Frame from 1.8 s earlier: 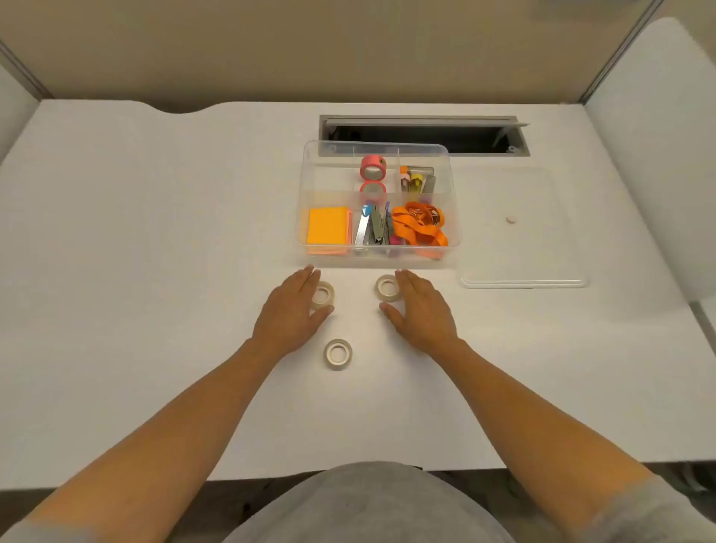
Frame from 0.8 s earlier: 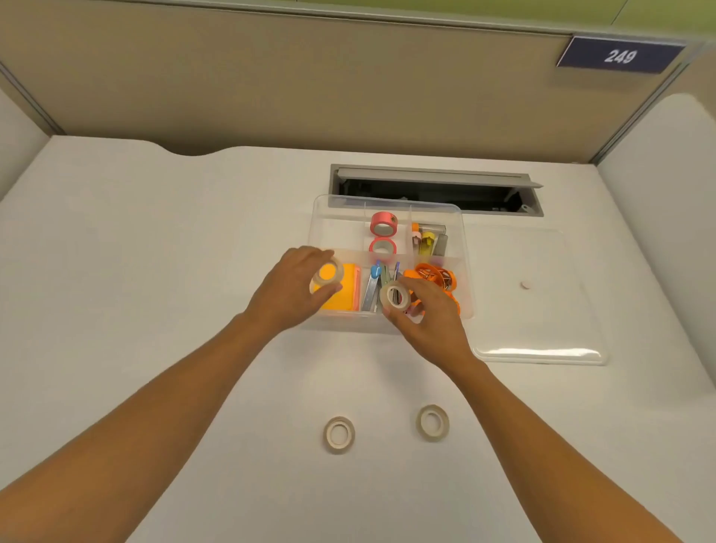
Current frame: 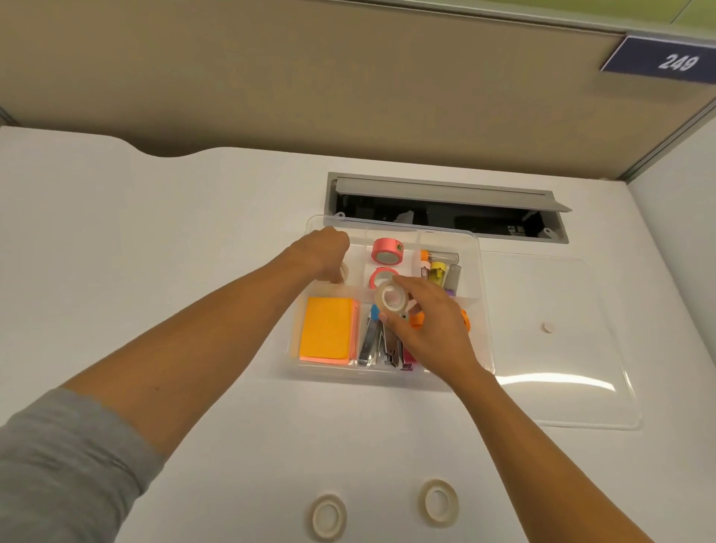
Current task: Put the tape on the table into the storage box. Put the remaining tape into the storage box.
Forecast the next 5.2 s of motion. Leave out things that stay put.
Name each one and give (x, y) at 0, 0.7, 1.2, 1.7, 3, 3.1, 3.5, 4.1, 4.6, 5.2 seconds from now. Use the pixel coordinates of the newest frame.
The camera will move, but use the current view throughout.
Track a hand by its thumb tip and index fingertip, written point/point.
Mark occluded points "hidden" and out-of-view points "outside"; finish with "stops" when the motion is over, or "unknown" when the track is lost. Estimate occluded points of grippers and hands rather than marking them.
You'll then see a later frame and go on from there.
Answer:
small whitish tape roll: (392, 298) (337, 267) (334, 270) stops
small whitish tape roll: (328, 517) (328, 517) (328, 517) (328, 517) (326, 494) (324, 463) (318, 306) (331, 271) (340, 249) hidden
small whitish tape roll: (439, 503) (439, 503) (439, 503) (439, 503) (417, 473) (413, 453) (407, 362) (396, 336) (387, 315) (332, 247)
left hand: (341, 280)/(342, 253) (305, 260)/(298, 249) (305, 261)/(299, 247) (286, 278)/(278, 266) (339, 514)/(345, 473) (337, 485)/(340, 442) (332, 320)/(329, 287) (358, 240)/(340, 234) (334, 239)/(326, 229) (309, 249)/(301, 239)
right hand: (381, 310)/(393, 278) (342, 275)/(325, 250) (339, 280)/(316, 256) (371, 286)/(369, 254) (401, 494)/(410, 448) (398, 474)/(409, 428) (394, 376)/(405, 337) (384, 345)/(396, 312) (374, 323)/(382, 291) (343, 256)/(325, 234)

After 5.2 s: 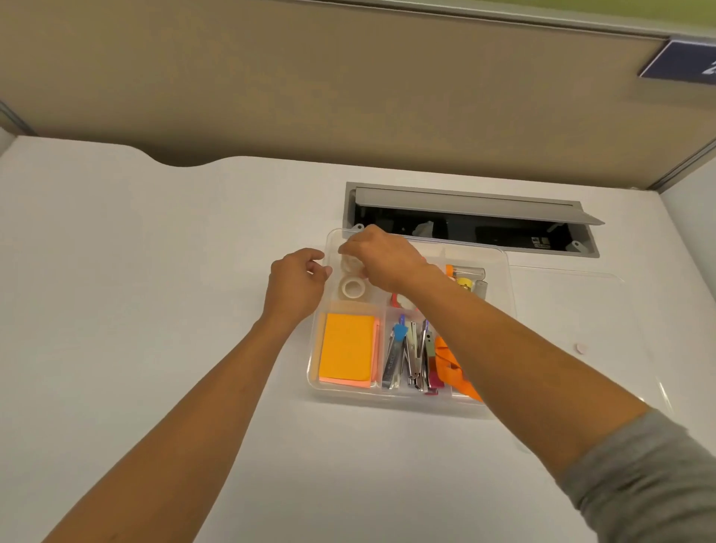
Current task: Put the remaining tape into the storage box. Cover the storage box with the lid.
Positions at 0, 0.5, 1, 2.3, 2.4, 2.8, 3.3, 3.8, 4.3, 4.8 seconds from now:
clear plastic box lid: (581, 350) (581, 350) (581, 350) (581, 350) (581, 350) (577, 352) (581, 354) (665, 281) (428, 304) (411, 311)
left hand: (329, 266)/(321, 254) (329, 265)/(320, 253) (329, 265)/(321, 253) (324, 354)/(310, 331) (320, 360)/(310, 337) (317, 377)/(310, 355) (314, 376)/(310, 356) (319, 351)/(303, 337) (263, 315)/(316, 317) (306, 367)/(313, 350)
right hand: (364, 272)/(345, 249) (364, 279)/(352, 263) (370, 272)/(360, 259) (595, 438)/(600, 427) (599, 452)/(611, 446) (599, 466)/(638, 464) (618, 466)/(619, 456) (695, 417)/outside (594, 389)/(592, 372) (577, 373)/(587, 348)

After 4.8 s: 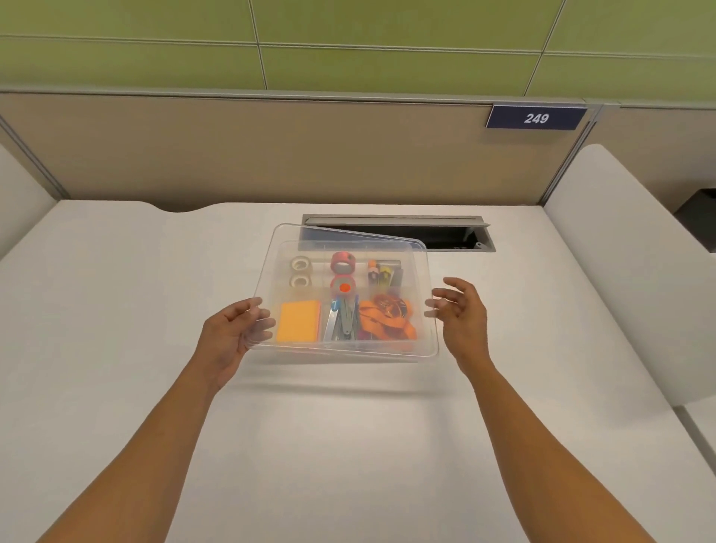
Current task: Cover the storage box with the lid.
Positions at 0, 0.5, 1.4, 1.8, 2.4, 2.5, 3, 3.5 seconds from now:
left hand: (256, 313)/(262, 303) (270, 312)/(269, 307) (273, 316)/(267, 298) (269, 313)/(266, 293) (276, 305)/(267, 291) (276, 306)/(268, 292) (293, 264)/(273, 250) (307, 262)/(284, 242)
right hand: (446, 305)/(444, 283) (424, 298)/(421, 281) (417, 294)/(415, 282) (416, 295)/(415, 280) (415, 296)/(418, 282) (416, 296)/(417, 284) (399, 261)/(411, 246) (381, 258)/(402, 240)

